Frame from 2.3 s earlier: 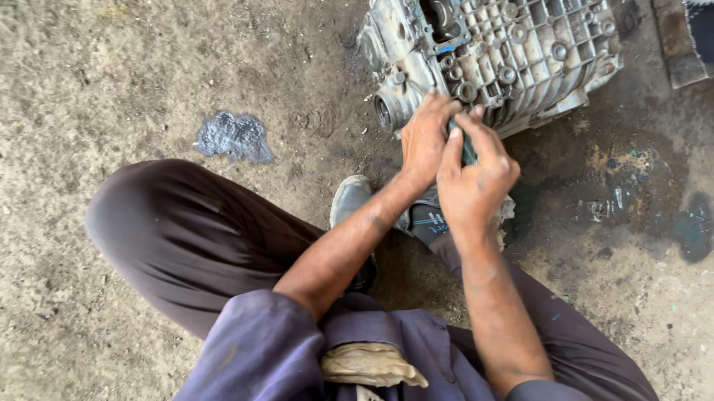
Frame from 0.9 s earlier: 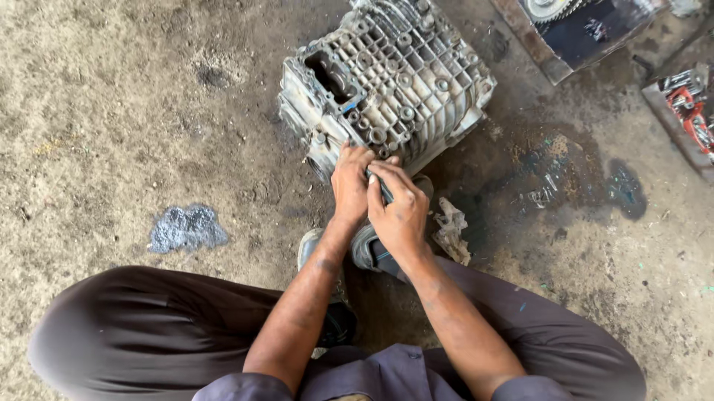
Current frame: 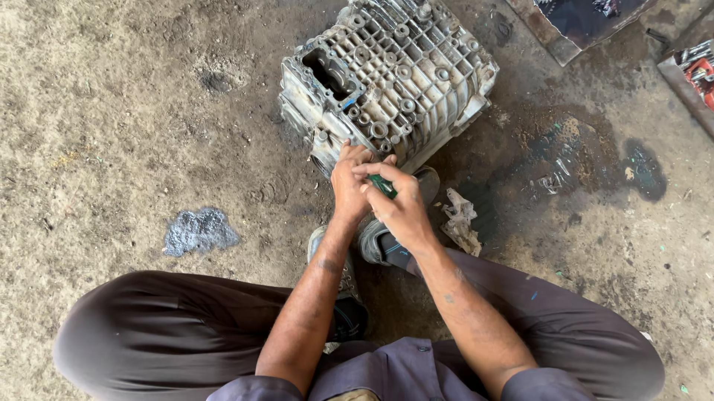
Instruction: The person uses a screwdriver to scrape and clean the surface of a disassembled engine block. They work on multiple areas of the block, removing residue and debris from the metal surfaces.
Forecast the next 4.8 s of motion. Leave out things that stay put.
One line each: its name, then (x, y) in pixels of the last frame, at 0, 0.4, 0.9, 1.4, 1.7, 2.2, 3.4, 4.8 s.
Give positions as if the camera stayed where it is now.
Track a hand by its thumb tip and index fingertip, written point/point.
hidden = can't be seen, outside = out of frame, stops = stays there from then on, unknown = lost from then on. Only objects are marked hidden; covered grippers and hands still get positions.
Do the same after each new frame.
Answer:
green-handled screwdriver: (376, 179) (381, 181) (379, 185) (383, 180) (387, 174) (377, 140) (365, 154) (408, 210)
left hand: (394, 162)/(370, 172) (395, 164)/(376, 172) (398, 165)/(376, 176) (395, 161)/(391, 159) (397, 151)/(383, 157) (383, 132)/(377, 131) (371, 147)/(361, 148) (417, 178)/(405, 193)
right hand: (367, 191)/(358, 178) (367, 178)/(361, 173) (364, 179)/(359, 171) (367, 176)/(363, 173) (367, 169)/(362, 164) (368, 131)/(360, 132) (353, 153)/(348, 148) (393, 206)/(389, 201)

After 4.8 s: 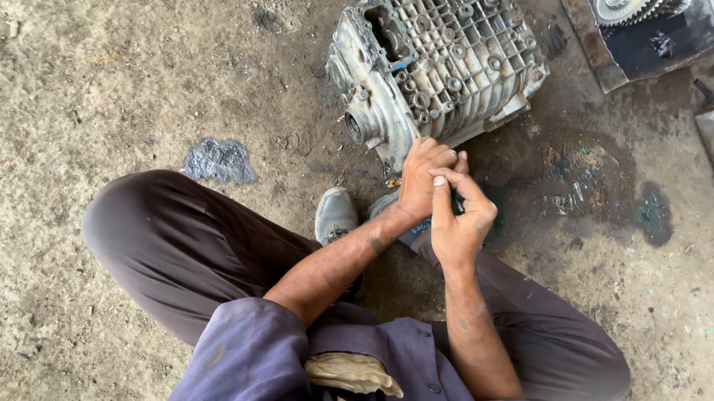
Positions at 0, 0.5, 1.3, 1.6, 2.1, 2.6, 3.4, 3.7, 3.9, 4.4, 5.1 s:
green-handled screwdriver: (450, 187) (455, 193) (455, 205) (442, 198) (434, 198) (428, 196) stops
left hand: (464, 160)/(448, 172) (467, 159)/(452, 170) (469, 179)/(448, 184) (465, 174)/(444, 182) (460, 170)/(444, 182) (452, 168)/(439, 179) (454, 167)/(441, 177) (455, 169)/(443, 179) (454, 167)/(442, 179) stops
right hand: (441, 178)/(437, 173) (441, 180)/(438, 174) (440, 197)/(436, 191) (429, 205)/(426, 197) (419, 221)/(413, 215) (411, 221)/(418, 223) (410, 222)/(403, 212) (411, 223)/(405, 215) (411, 224)/(404, 215) (405, 221)/(401, 214) (407, 219)/(401, 210)

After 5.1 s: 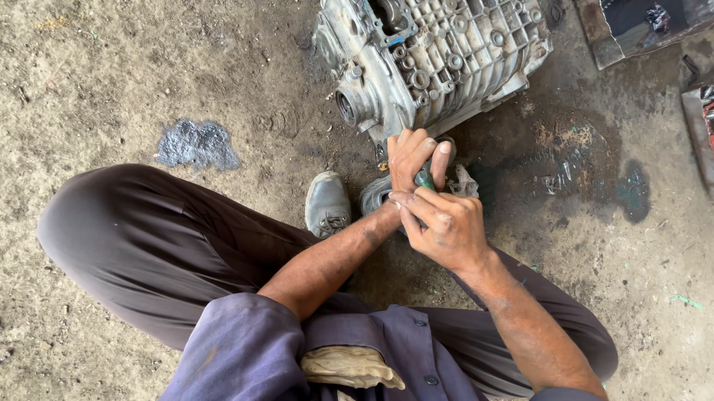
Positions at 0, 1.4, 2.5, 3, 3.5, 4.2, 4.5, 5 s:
green-handled screwdriver: (422, 177) (415, 175) (451, 170) (446, 166) (442, 170) (442, 172) (444, 164) (422, 155)
left hand: (449, 145)/(436, 159) (443, 148)/(430, 151) (465, 155)/(448, 144) (463, 143)/(446, 137) (460, 148)/(443, 142) (475, 151)/(466, 138) (466, 142)/(455, 130) (463, 136)/(437, 132)
right hand: (402, 205)/(396, 195) (396, 203)/(401, 205) (441, 160)/(438, 153) (436, 160)/(434, 152) (433, 161)/(430, 154) (434, 167)/(432, 159) (438, 150)/(436, 145) (416, 142)/(414, 132)

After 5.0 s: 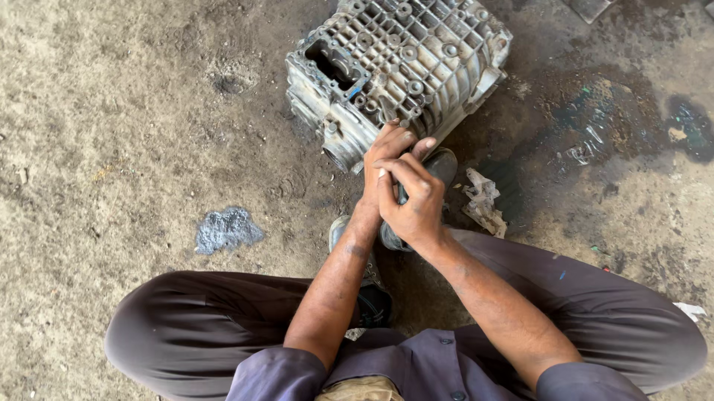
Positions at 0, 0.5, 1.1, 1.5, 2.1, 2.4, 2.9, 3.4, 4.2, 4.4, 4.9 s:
green-handled screwdriver: (398, 176) (414, 177) (418, 178) (426, 181) (434, 167) (430, 171) (424, 162) (438, 155) outside outside (536, 93)
ribbed metal engine block: (397, 76) (397, 76) (397, 76) (397, 76) (397, 76) (397, 76) (397, 76) (397, 76) (397, 76) (397, 76) (423, 52)
left hand: (433, 143)/(410, 148) (441, 149)/(418, 153) (451, 153)/(428, 151) (454, 155)/(432, 153) (455, 143)/(431, 145) (455, 144)/(431, 145) (450, 148)/(430, 146) (441, 157)/(448, 133) (446, 138)/(431, 132) (423, 141)/(407, 127) (396, 113)/(344, 93)
right hand: (384, 169)/(380, 161) (401, 175)/(395, 170) (407, 181)/(401, 177) (416, 182)/(410, 177) (420, 165)/(414, 164) (419, 166)/(416, 165) (416, 170)/(414, 168) (450, 160)/(444, 142) outside outside (522, 86)/(519, 87)

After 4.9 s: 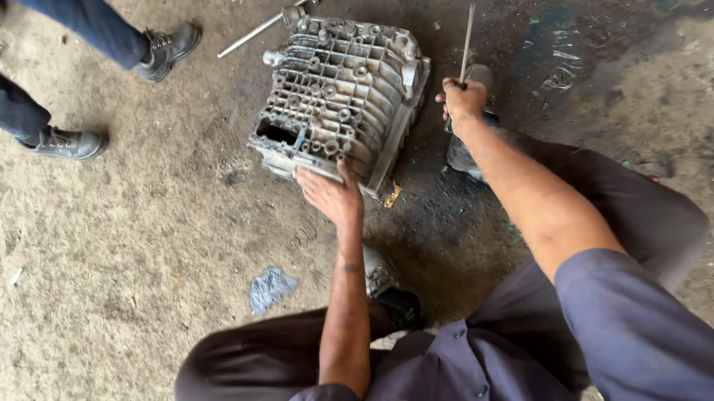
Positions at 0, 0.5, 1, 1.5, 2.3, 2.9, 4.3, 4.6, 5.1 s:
green-handled screwdriver: (462, 80) (420, 46) (408, 38) (416, 52) (447, 75) (414, 171) (402, 172) (411, 188) (405, 198)
ribbed metal engine block: (340, 108) (340, 108) (337, 110) (341, 115) (344, 133) (349, 142) stops
left hand: (342, 162)/(299, 167) (355, 171)/(316, 178) (355, 174)/(319, 176) (351, 180)/(318, 177) (328, 179)/(282, 172) (404, 171)/(402, 138) (404, 172)/(396, 151) (413, 177)/(408, 168) (416, 156)/(404, 176)
right hand: (446, 82)/(444, 84) (408, 46)/(413, 31) (397, 46)/(402, 39) (405, 61)/(411, 53) (433, 81)/(439, 86) (408, 170)/(396, 158) (396, 175)/(389, 155) (392, 176)/(385, 166) (386, 182)/(378, 173)

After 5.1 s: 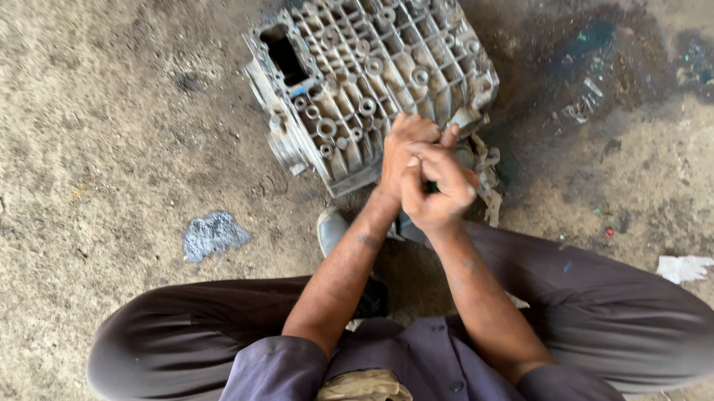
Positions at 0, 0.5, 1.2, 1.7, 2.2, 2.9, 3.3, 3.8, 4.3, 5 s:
green-handled screwdriver: (428, 178) (407, 178) (410, 184) (407, 182) (404, 177) (423, 162) (398, 171) (386, 165) (450, 115) (403, 167)
left hand: (453, 125)/(429, 145) (449, 121)/(422, 145) (442, 123)/(421, 150) (443, 132)/(420, 155) (440, 132)/(422, 152) (438, 123)/(430, 124) (437, 134)/(435, 129) (398, 125)/(410, 133) (428, 138)/(422, 117) (405, 139)/(413, 139)
right hand: (417, 156)/(413, 143) (397, 155)/(394, 153) (399, 161)/(395, 155) (399, 160)/(394, 152) (392, 158)/(387, 149) (400, 149)/(389, 144) (389, 162)/(382, 165) (375, 154)/(366, 143) (475, 105)/(464, 92) (416, 183)/(403, 184)

